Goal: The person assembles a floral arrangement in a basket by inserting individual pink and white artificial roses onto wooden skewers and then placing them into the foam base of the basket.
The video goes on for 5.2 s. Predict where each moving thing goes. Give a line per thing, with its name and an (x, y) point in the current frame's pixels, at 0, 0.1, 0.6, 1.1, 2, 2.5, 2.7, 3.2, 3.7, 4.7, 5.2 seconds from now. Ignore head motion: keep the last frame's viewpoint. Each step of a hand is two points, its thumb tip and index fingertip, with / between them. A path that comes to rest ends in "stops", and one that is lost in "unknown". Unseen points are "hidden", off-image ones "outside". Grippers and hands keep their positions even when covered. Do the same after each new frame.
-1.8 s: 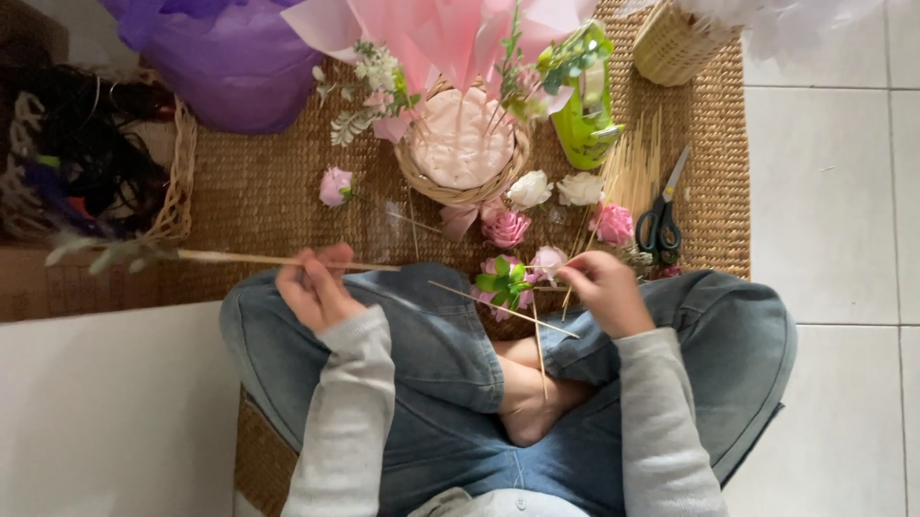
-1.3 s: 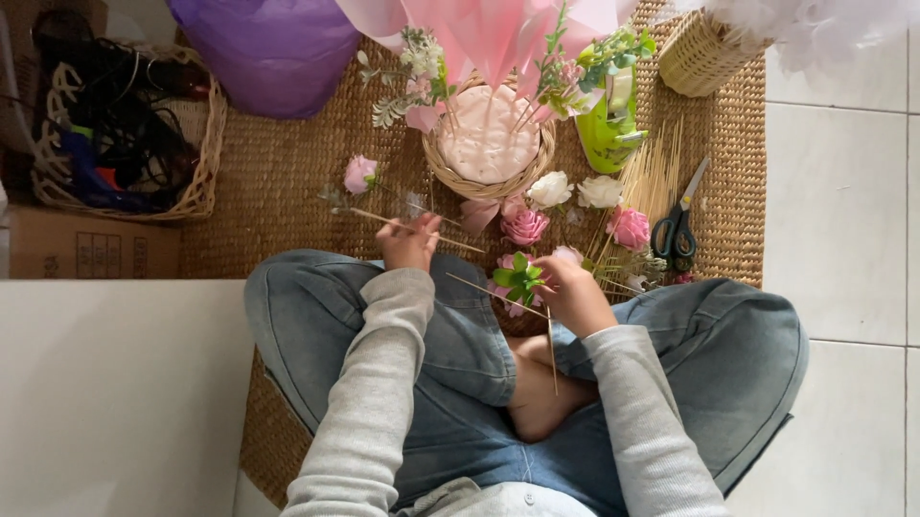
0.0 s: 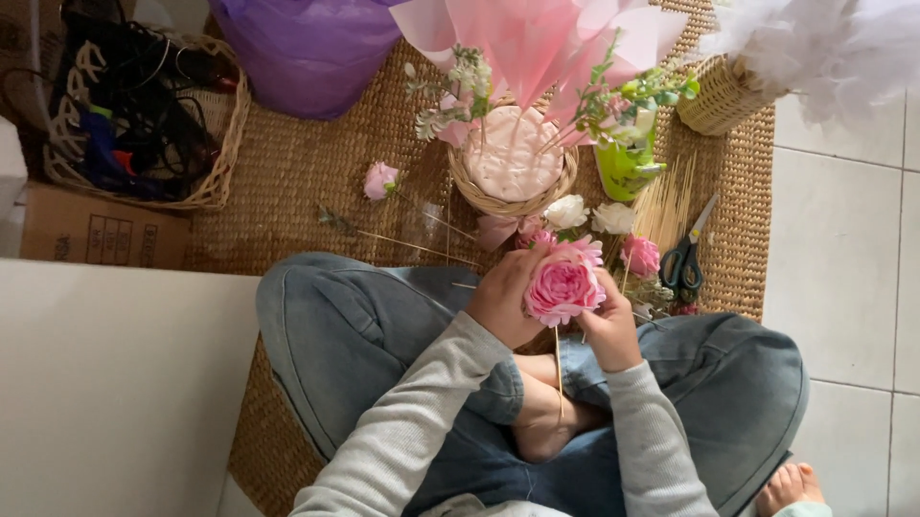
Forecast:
large pink rose: (563, 284) (564, 280) (555, 250) (567, 196) (567, 183) (564, 184) (561, 186) (565, 192) (570, 193) (567, 211) (563, 219)
left hand: (565, 311)/(545, 247) (571, 309)/(549, 242) (547, 287)/(541, 200) (552, 301)/(535, 246) (554, 288)/(539, 245) (552, 285)/(540, 243) (553, 286)/(540, 244) (552, 286)/(538, 243) (553, 285)/(538, 243) (546, 248)/(568, 204) (542, 250)/(561, 210)
right hand: (561, 298)/(574, 269) (564, 293)/(569, 277) (561, 260)/(572, 220) (577, 202)/(585, 183) (584, 182)/(586, 174) (583, 186)/(584, 177) (582, 182)/(579, 178) (588, 200)/(585, 195) (589, 205)/(593, 199) (575, 233)/(582, 216) (558, 258)/(564, 235)

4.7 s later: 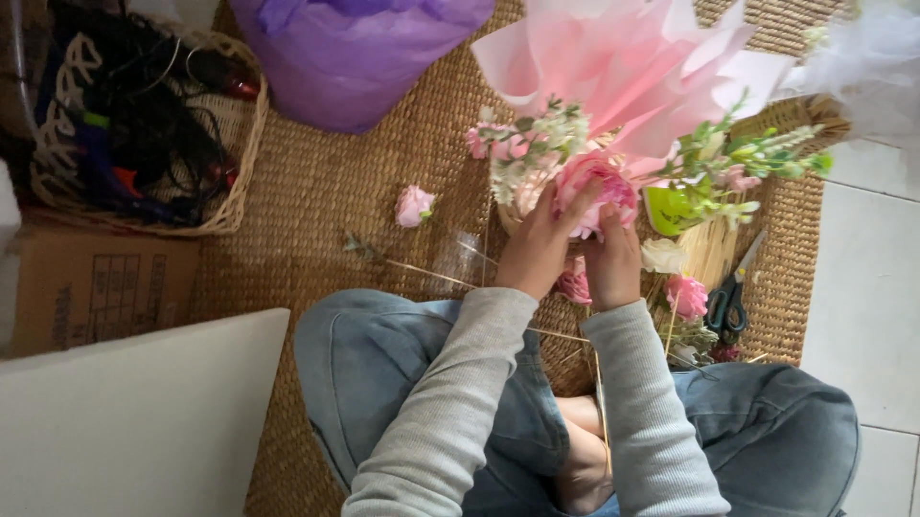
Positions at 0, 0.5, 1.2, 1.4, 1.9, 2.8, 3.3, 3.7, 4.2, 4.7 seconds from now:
large pink rose: (595, 192) (587, 201) (586, 221) (580, 220) (578, 219) (586, 202) (584, 189) (585, 176) (574, 170) (586, 171)
white rose: hidden hidden hidden hidden hidden (639, 252) (639, 252) (636, 246) (877, 253) (812, 232)
left hand: (568, 231)/(598, 184) (565, 233)/(590, 190) (601, 251)/(630, 226) (591, 252)/(617, 226) (583, 256)/(600, 228) (588, 248)/(611, 230) (579, 242)/(606, 215) (578, 244)/(598, 202) (571, 234)/(594, 192) (594, 205)/(594, 203)
right hand: (599, 216)/(606, 198) (576, 242)/(584, 218) (571, 235)/(574, 234) (569, 240)/(572, 233) (569, 248)/(575, 246) (735, 297)/(743, 291) (608, 280)/(617, 277) (623, 276)/(628, 264) (683, 238)/(687, 234) (661, 229)/(670, 224)

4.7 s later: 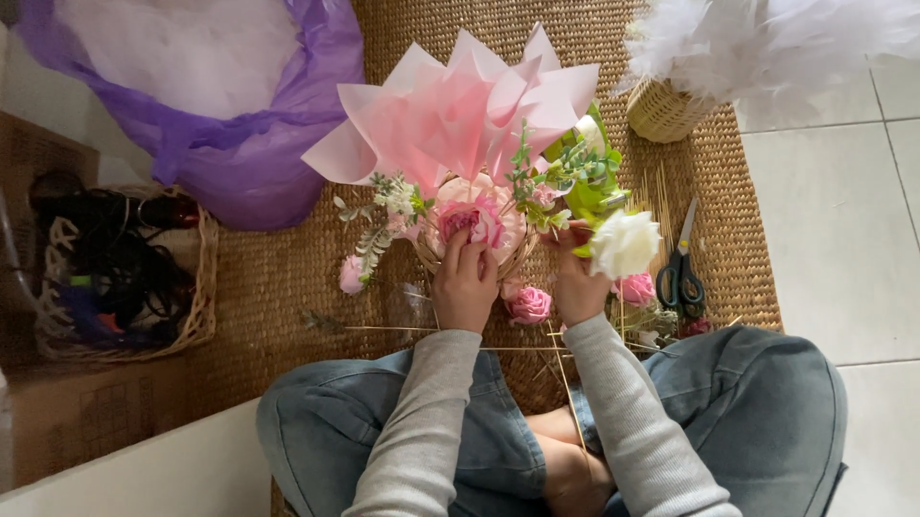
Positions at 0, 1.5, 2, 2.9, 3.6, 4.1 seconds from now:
large pink rose: (467, 224) (463, 227) (453, 225) (446, 234) stops
white rose: (624, 244) (527, 243) (500, 261) (479, 260) (525, 261) (523, 274)
left hand: (487, 251)/(483, 249) (483, 258)/(481, 258) (474, 259)/(471, 257) (462, 256)/(461, 251) stops
right hand: (563, 252)/(571, 245) (578, 268)/(578, 261) (589, 276)/(587, 271) (500, 227)/(496, 228) (494, 239)/(493, 234) (514, 251)/(507, 239)

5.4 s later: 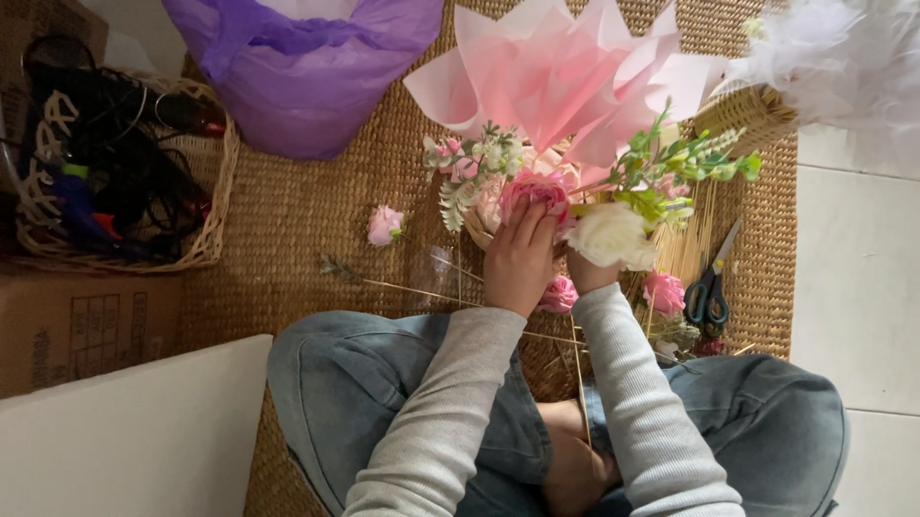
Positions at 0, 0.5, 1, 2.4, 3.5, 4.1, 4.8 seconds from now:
large pink rose: (535, 200) (539, 193) (544, 193) (559, 187) (550, 205) (561, 206) (554, 211)
white rose: (611, 236) (602, 226) (589, 223) (614, 209) (617, 221) (611, 227) (606, 220)
left hand: (557, 230)/(555, 219) (557, 228)/(559, 217) (560, 226)/(559, 221) (593, 231)/(621, 195) (588, 246)/(624, 221) (613, 246)/(637, 223) (637, 250)/(633, 201)
right hand: (568, 228)/(572, 213) (574, 225)/(583, 211) (568, 228)/(583, 213) (581, 221)/(587, 206) (601, 206)/(613, 189) (577, 230)/(584, 220) (789, 273)/(798, 271)

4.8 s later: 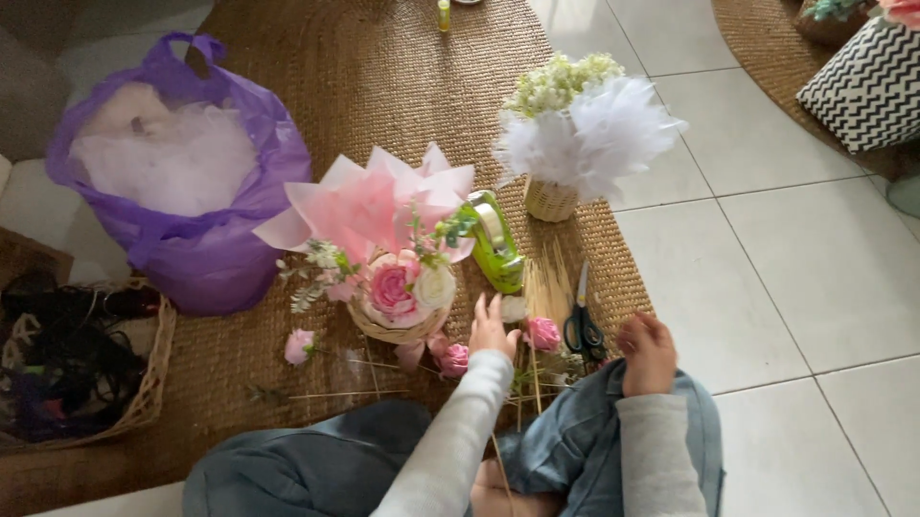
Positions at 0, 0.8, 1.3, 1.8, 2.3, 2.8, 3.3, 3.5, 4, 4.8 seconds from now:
white rose: (512, 307) (521, 392) (396, 405) (293, 380) (297, 377) (347, 361) (379, 355) (390, 350) (395, 346) (403, 354)
left hand: (518, 334)/(498, 296) (519, 426)/(509, 422) (439, 414)/(367, 411) (321, 373)/(264, 394) (327, 367)/(278, 390) (371, 365)/(333, 370) (393, 366)/(368, 361) (400, 367)/(378, 361) (406, 364)/(389, 353) (405, 364)/(395, 352)
right hand: (633, 317)/(640, 314) (518, 419)/(520, 431) (452, 425)/(440, 411) (418, 375)/(406, 360) (389, 395)/(384, 363) (399, 391)/(391, 358) (403, 375)/(405, 360) (411, 369)/(418, 369) (409, 368)/(418, 365) (427, 367)/(428, 365)

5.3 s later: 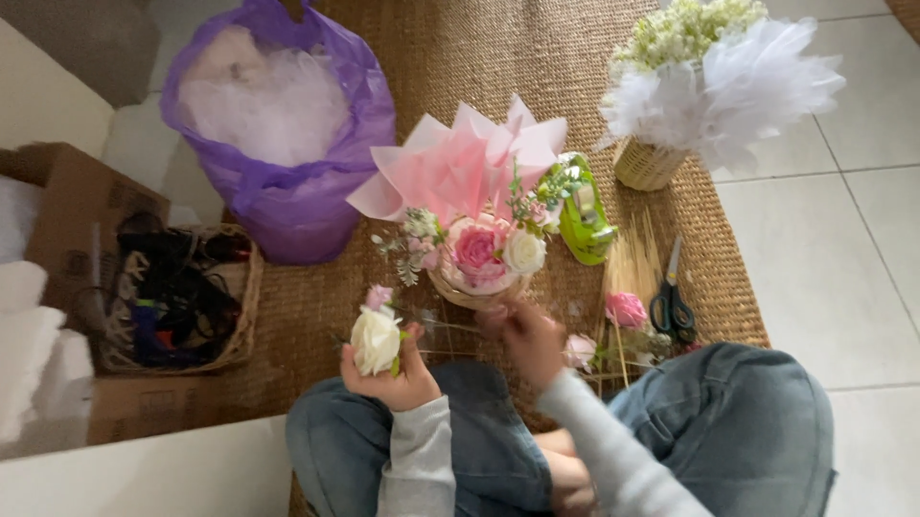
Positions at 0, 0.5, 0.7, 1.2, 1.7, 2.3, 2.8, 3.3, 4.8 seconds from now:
white rose: (375, 340) (439, 328) (429, 332) (428, 342) (474, 349) (449, 341) (465, 307) (473, 325) (408, 330)
black-handled scissors: (671, 296) (650, 283) (653, 280) (601, 434) (570, 393) (562, 411) (564, 406) (567, 402) (636, 283)
left hand: (404, 336)/(334, 347) (471, 329)/(442, 325) (457, 324)/(459, 324) (486, 332)/(462, 328) (529, 345)/(518, 347) (510, 337)/(502, 334) (517, 337)/(514, 336) (535, 347)/(529, 348) (442, 351)/(440, 341)
right hand: (504, 320)/(503, 298) (643, 306)/(650, 316) (648, 302)/(656, 312) (612, 415)/(586, 435) (573, 431)/(563, 421) (549, 442)/(559, 440) (571, 445)/(556, 432) (577, 439)/(558, 425) (622, 302)/(653, 286)

